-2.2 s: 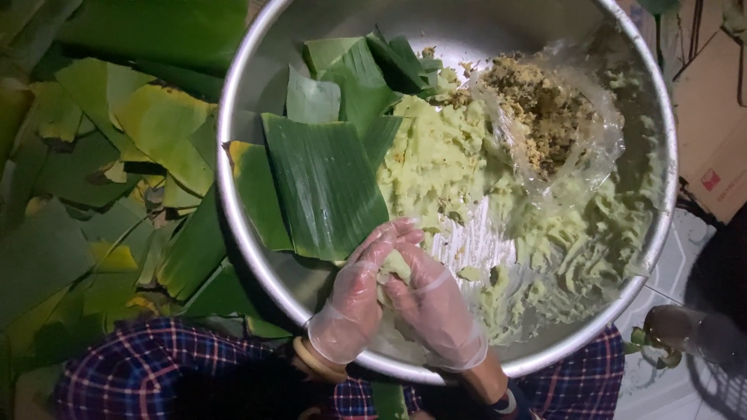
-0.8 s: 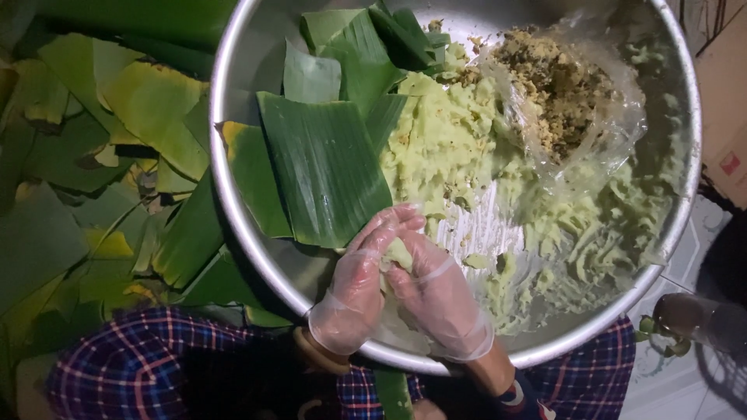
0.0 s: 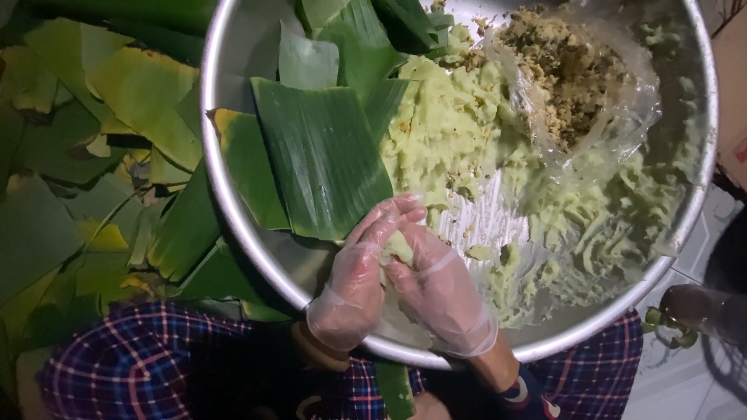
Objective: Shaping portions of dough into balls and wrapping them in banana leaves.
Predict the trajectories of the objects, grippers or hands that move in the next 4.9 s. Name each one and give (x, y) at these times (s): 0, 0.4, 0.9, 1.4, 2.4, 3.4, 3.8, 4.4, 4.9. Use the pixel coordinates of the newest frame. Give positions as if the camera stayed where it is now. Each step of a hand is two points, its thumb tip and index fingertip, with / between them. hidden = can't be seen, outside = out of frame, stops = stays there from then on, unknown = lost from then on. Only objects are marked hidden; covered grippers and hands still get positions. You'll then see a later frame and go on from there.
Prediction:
small pale green dough ball: (397, 249) (399, 248) (399, 249) (399, 253) (397, 254) (394, 252) (408, 281) (405, 249) (397, 267)
left hand: (397, 225)/(423, 217) (411, 265)/(429, 216) (408, 254)/(426, 215) (420, 279)/(431, 220) (405, 299)/(425, 219) (402, 253)/(413, 199) (417, 257)/(432, 201) (395, 260)/(406, 244) (423, 274)/(437, 219)
right hand: (394, 271)/(381, 218) (394, 271)/(381, 230) (396, 272)/(381, 225) (399, 275)/(376, 225) (391, 280)/(370, 236) (403, 237)/(380, 221) (420, 224)/(397, 223) (390, 266)/(383, 220) (404, 254)/(392, 214)

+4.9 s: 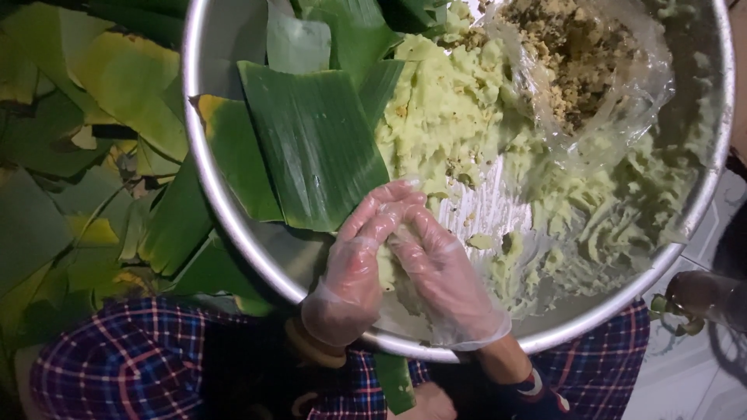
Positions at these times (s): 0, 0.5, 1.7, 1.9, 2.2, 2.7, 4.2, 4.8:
small pale green dough ball: (388, 259) (382, 263) (381, 268) (381, 269) (384, 268) (382, 268) stops
left hand: (412, 266)/(426, 208) (406, 266)/(423, 210) (394, 250)/(409, 217) (384, 245)/(412, 212) (400, 248)/(411, 216) (392, 242)/(411, 214) (391, 246)/(410, 215) (385, 249)/(405, 217)
right hand: (396, 246)/(383, 205) (385, 251)/(372, 229) (383, 251)/(367, 243) (384, 251)/(369, 243) (386, 251)/(371, 244) (386, 250)/(370, 240) (385, 252)/(368, 246) (382, 256)/(364, 247)

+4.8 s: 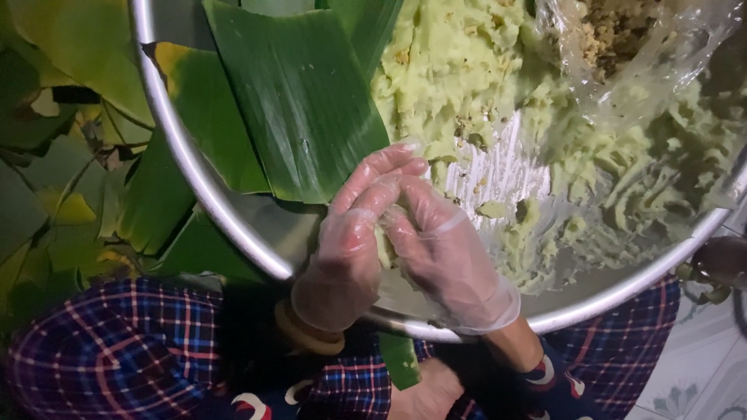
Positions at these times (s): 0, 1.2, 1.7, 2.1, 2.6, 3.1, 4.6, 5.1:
left hand: (389, 219)/(414, 181) (397, 217)/(423, 173) (406, 208)/(427, 172) (390, 194)/(418, 161) (405, 199)/(419, 178) (378, 212)/(427, 175) (360, 235)/(426, 175) (363, 243)/(431, 178)
right hand: (388, 226)/(368, 216) (394, 224)/(375, 206) (395, 224)/(377, 214) (396, 226)/(374, 201) (390, 224)/(371, 215) stops

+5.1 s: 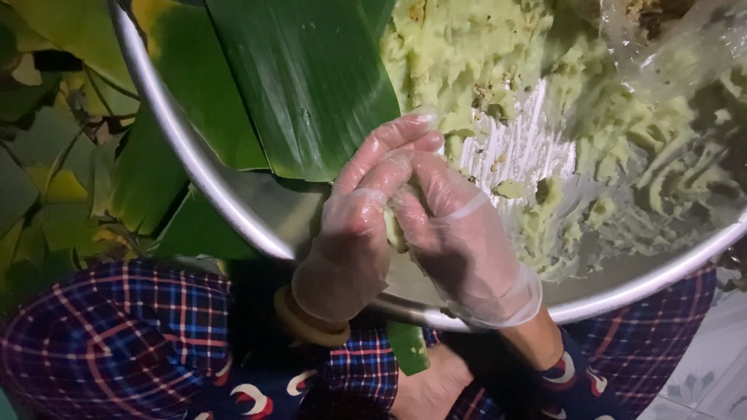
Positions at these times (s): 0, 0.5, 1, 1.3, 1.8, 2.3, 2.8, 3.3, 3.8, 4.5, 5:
left hand: (363, 230)/(445, 156) (362, 215)/(445, 149) (364, 220)/(440, 150) (360, 226)/(444, 156) (368, 217)/(441, 153) (379, 208)/(441, 156) (365, 209)/(443, 156) (365, 209)/(443, 162) (364, 199)/(441, 160) (359, 202)/(446, 151) (362, 206)/(449, 158)

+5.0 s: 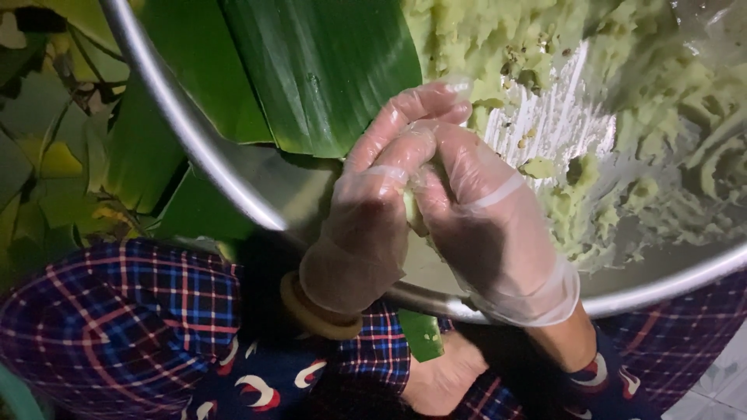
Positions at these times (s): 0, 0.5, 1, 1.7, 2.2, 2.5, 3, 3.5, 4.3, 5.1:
left hand: (381, 187)/(476, 132) (395, 147)/(463, 128) (375, 163)/(459, 127) (386, 161)/(462, 135) (366, 184)/(466, 135) (374, 188)/(468, 141) (376, 184)/(471, 127) (379, 189)/(470, 120) (379, 178)/(487, 124) (374, 182)/(485, 117)
right hand: (422, 183)/(404, 165) (414, 186)/(390, 161) (409, 187)/(387, 163) (409, 184)/(388, 174) (415, 187)/(393, 167) (413, 184)/(391, 172) (417, 179)/(394, 169) (421, 177)/(405, 165) stops

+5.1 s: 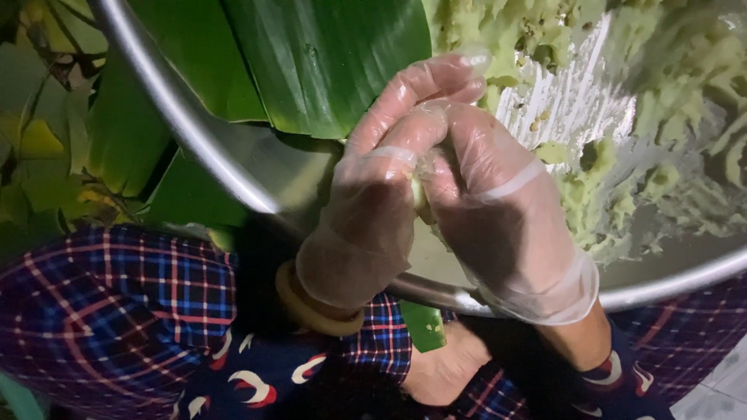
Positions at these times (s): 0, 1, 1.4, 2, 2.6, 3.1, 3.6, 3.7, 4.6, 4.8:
small pale green dough ball: (418, 192) (419, 193) (422, 195) (412, 196) (406, 195) (404, 196) (400, 198) stops
left hand: (380, 171)/(492, 105) (387, 163)/(496, 107) (391, 173)/(496, 104) (384, 164)/(485, 109) (379, 166)/(458, 71) (387, 148)/(459, 83) (395, 151)/(436, 136) (390, 158)/(442, 159) (387, 157)/(442, 78) (371, 165)/(431, 191)
right hand: (430, 166)/(406, 154) (434, 165)/(413, 149) (427, 159)/(416, 149) (411, 165)/(394, 155) (405, 170)/(389, 159) (401, 181)/(384, 167) (393, 184)/(383, 164) (393, 183)/(383, 160) (391, 182)/(381, 160) (392, 172)/(382, 159)

